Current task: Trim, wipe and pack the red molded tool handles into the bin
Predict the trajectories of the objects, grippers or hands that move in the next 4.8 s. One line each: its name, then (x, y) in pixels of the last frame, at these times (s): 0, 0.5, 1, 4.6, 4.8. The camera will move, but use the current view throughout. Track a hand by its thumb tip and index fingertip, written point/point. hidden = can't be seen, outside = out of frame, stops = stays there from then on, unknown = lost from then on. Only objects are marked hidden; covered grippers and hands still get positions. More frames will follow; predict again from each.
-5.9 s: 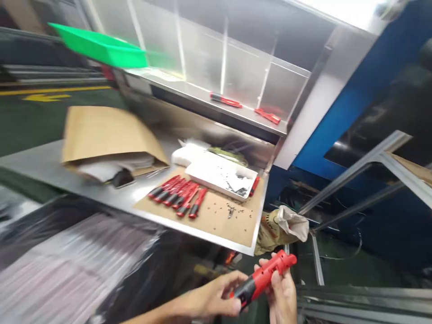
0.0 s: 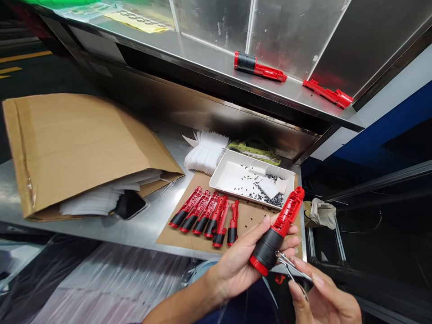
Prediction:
left hand: (271, 216)/(293, 221) (273, 218)/(292, 221) (275, 218)/(292, 220) (272, 216)/(296, 233) (269, 211)/(293, 231)
right hand: (291, 288)/(312, 279) (288, 288)/(304, 284) (290, 289)/(311, 283) (317, 215)/(303, 199) (316, 215)/(304, 201)

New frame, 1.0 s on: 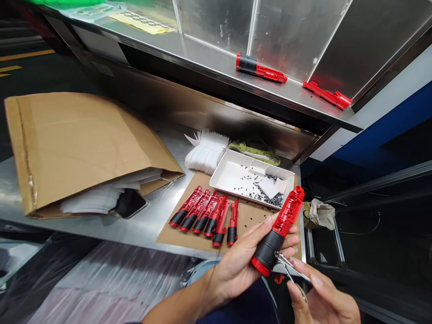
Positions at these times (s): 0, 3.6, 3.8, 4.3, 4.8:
red molded tool handle with black grip: (279, 230) (276, 230) (278, 230) (254, 230) (253, 252)
small metal clippers: (290, 269) hidden hidden (274, 227) hidden
left hand: (274, 216)/(291, 219) (271, 214)/(295, 231) (269, 210)/(292, 229) (260, 198)/(267, 188) (281, 221)/(291, 220)
right hand: (289, 285)/(309, 279) (316, 214)/(302, 199) (314, 214)/(303, 201) (277, 243)/(266, 249) (287, 237)/(284, 229)

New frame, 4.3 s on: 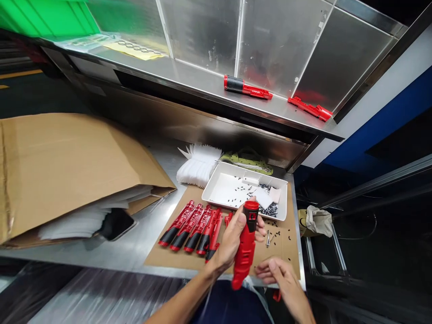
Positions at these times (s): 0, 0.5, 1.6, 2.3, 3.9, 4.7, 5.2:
red molded tool handle with black grip: (246, 245) (244, 269) (255, 277) (260, 280) (257, 278) stops
left hand: (250, 212)/(258, 200) (271, 234)/(283, 231) (281, 247)/(293, 249) (283, 248)/(295, 254) unknown
right hand: (271, 257)/(260, 264) (278, 251)/(275, 242) (278, 262)/(278, 263) (285, 260)/(283, 262) (272, 282)/(272, 276) (283, 274)/(277, 268) (276, 283)/(270, 256)

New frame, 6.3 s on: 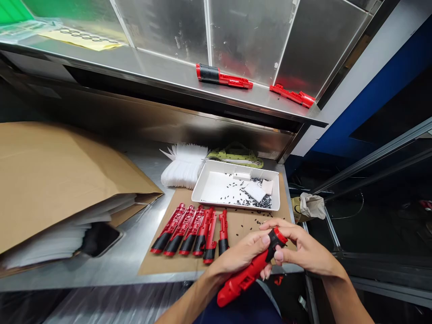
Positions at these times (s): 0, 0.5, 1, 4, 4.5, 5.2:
red molded tool handle with black grip: (253, 266) (247, 260) (237, 241) hidden (268, 252) (242, 236)
white sponge block: hidden hidden hidden hidden (308, 227) (274, 208)
left hand: (272, 236)/(277, 256) (261, 223)/(278, 233) (204, 236)/(236, 230) unknown
right hand: (274, 258)/(273, 261) (288, 232)/(284, 226) unknown

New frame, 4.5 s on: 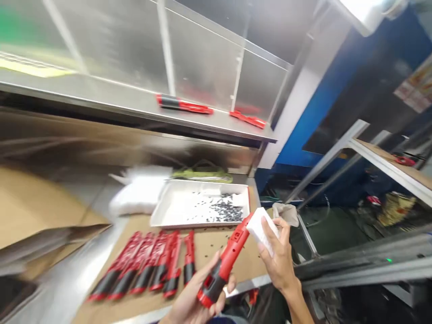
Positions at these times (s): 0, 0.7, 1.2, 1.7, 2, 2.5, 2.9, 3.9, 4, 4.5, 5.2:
red molded tool handle with black grip: (227, 259) (200, 249) (205, 247) (209, 250) (209, 250) (203, 253) (199, 269) (191, 282) (195, 281) (199, 284) (194, 280)
white sponge block: (262, 228) (232, 216) (227, 216) (228, 215) (239, 209) (234, 218) (250, 226) (237, 244) (236, 243) (219, 252) (225, 245)
left hand: (228, 261)/(234, 256) (188, 240)/(211, 247) (188, 237)/(220, 238) (194, 245)/(215, 237) (197, 238)/(221, 240) (194, 243)/(214, 241) (187, 244)/(211, 263) (188, 241)/(208, 280) (188, 242)/(209, 280) (192, 245)/(208, 290) (183, 243)/(207, 277)
right hand: (262, 242)/(263, 218) (222, 241)/(220, 223) (219, 241)/(214, 224) (222, 234)/(218, 218) (230, 230)/(229, 213) (233, 230)/(226, 213) (255, 238)/(241, 224) (248, 252)/(221, 254) (248, 251)/(221, 254) (235, 261)/(207, 263) (239, 255)/(216, 250)

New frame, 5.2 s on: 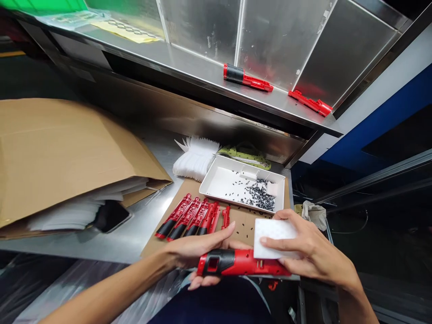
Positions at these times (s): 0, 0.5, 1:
red molded tool handle with black grip: (244, 264) (246, 243) (247, 233)
white sponge block: (275, 239) (289, 229) (294, 233)
right hand: (288, 255)/(267, 242) (288, 239)/(285, 220) (295, 242)/(292, 225)

